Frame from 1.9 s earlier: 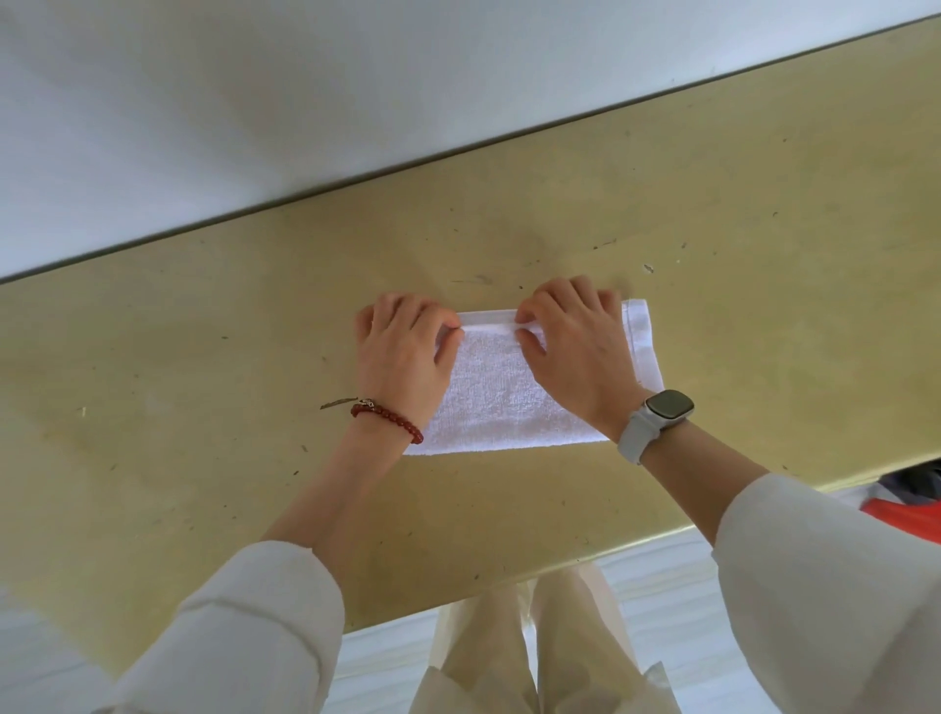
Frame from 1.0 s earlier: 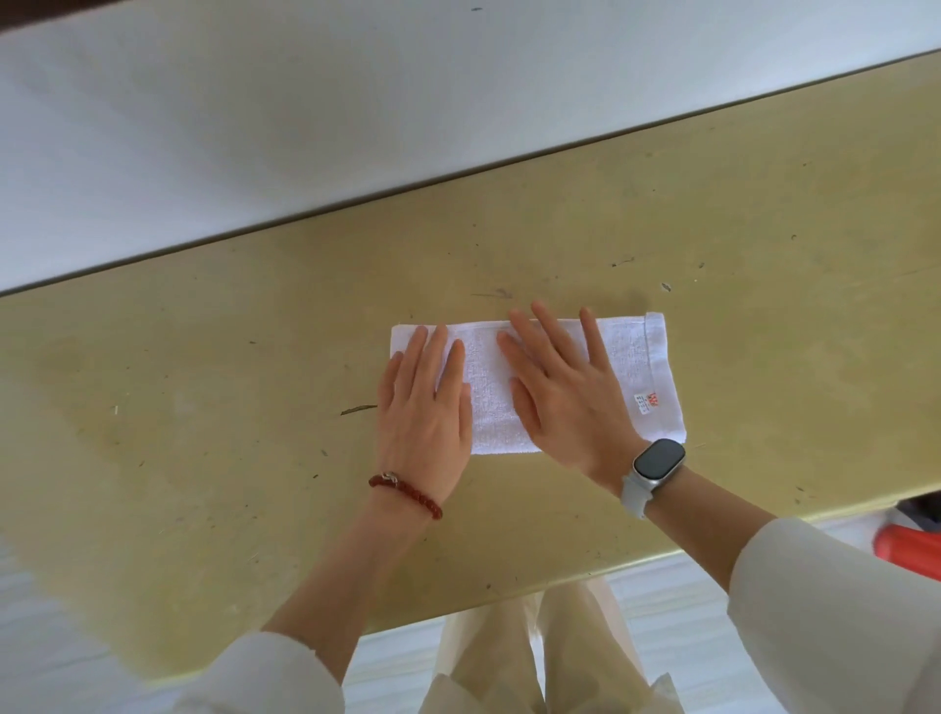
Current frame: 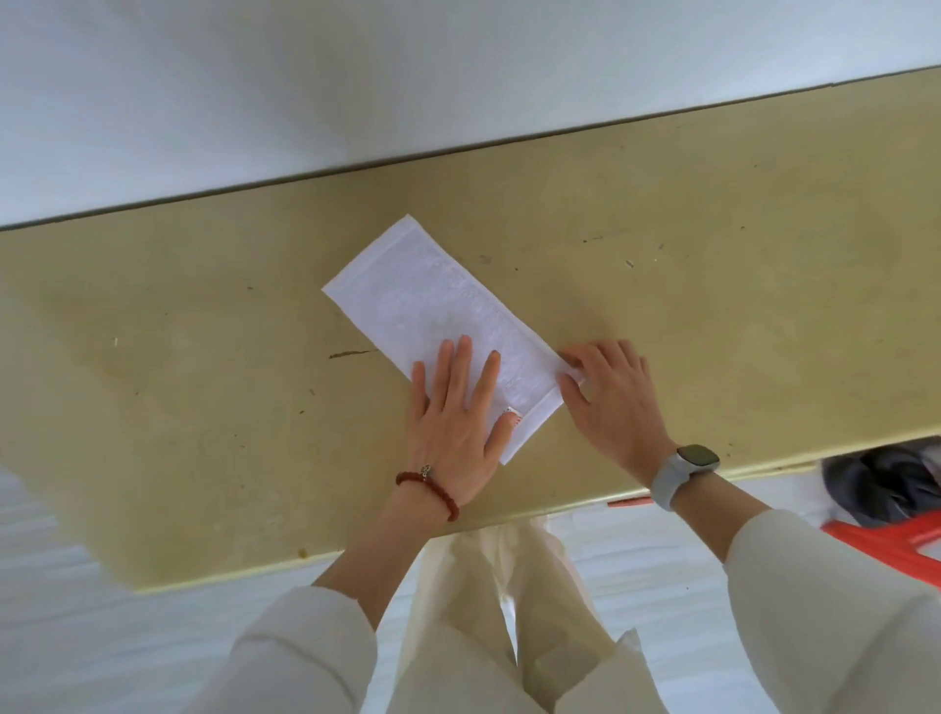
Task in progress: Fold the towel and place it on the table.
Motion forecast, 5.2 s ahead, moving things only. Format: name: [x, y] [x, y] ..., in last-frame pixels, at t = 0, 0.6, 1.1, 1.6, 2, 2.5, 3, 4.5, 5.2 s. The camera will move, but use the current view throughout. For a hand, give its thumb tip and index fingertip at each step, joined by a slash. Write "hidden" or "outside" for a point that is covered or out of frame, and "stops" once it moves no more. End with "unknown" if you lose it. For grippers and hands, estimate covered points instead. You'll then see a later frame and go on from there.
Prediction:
white towel: [448, 333] [448, 339] [438, 332] [445, 352] [434, 341] [427, 336] [430, 335] [403, 310] [253, 684]
left hand: [505, 407]/[487, 353] [500, 418]/[486, 367] [496, 435]/[489, 390] [397, 355]/[410, 388] [355, 324]/[367, 347] [353, 322]/[344, 333] [431, 377]/[394, 336] [354, 327]/[379, 317] outside
right hand: [566, 372]/[564, 361] [596, 394]/[551, 381] [552, 344]/[540, 348] [491, 295]/[473, 282] [442, 247]/[447, 257] [444, 240]/[442, 221] [438, 327]/[421, 291] [410, 275]/[403, 273] [265, 593]/[227, 595]

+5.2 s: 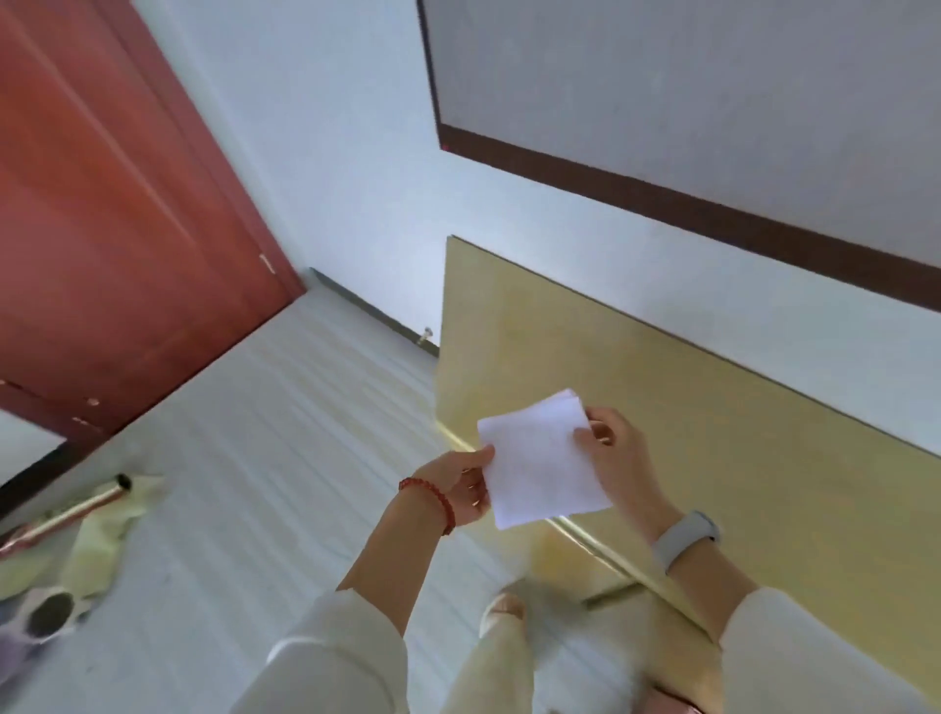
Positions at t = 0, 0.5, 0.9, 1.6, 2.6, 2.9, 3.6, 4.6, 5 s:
white towel: [541, 459] outside hidden hidden outside outside outside outside outside
left hand: [498, 453]/[500, 457] outside unknown
right hand: [579, 432]/[569, 419] outside unknown

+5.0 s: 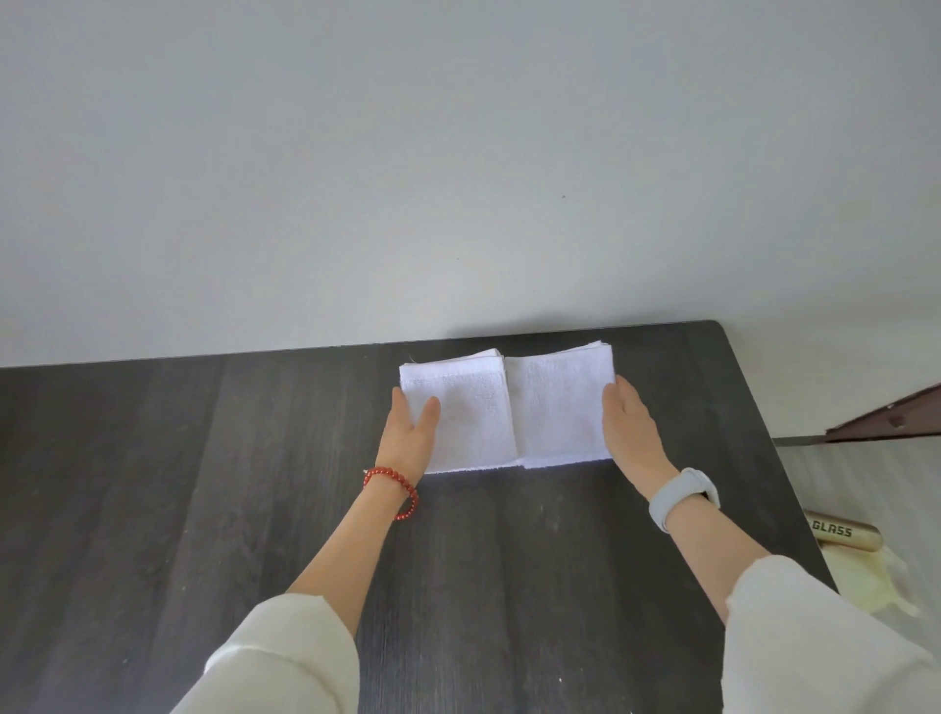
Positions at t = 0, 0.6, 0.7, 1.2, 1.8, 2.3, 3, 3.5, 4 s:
white towel: [459, 411] [455, 412] [456, 409] [456, 363] stops
stack of folded white towels: [453, 407] [453, 407] [457, 421] [459, 378] [448, 374] stops
stack of folded white towels: [560, 406] [569, 405] [569, 402] [563, 357] stops
left hand: [433, 395]/[398, 380] [484, 507]/[486, 477] [486, 493]/[486, 463] [485, 434]/[484, 414] [488, 422]/[477, 443] [410, 386]/[392, 387] [406, 382]/[416, 369] [451, 374]/[431, 337] [406, 362]/[387, 349]
right hand: [606, 383]/[609, 373] [550, 483]/[540, 468] [550, 475]/[537, 458] [544, 419]/[536, 413] [525, 392]/[516, 400] [498, 356]/[506, 355] [497, 371]/[489, 361] [480, 373]/[489, 346] [612, 344]/[623, 331]

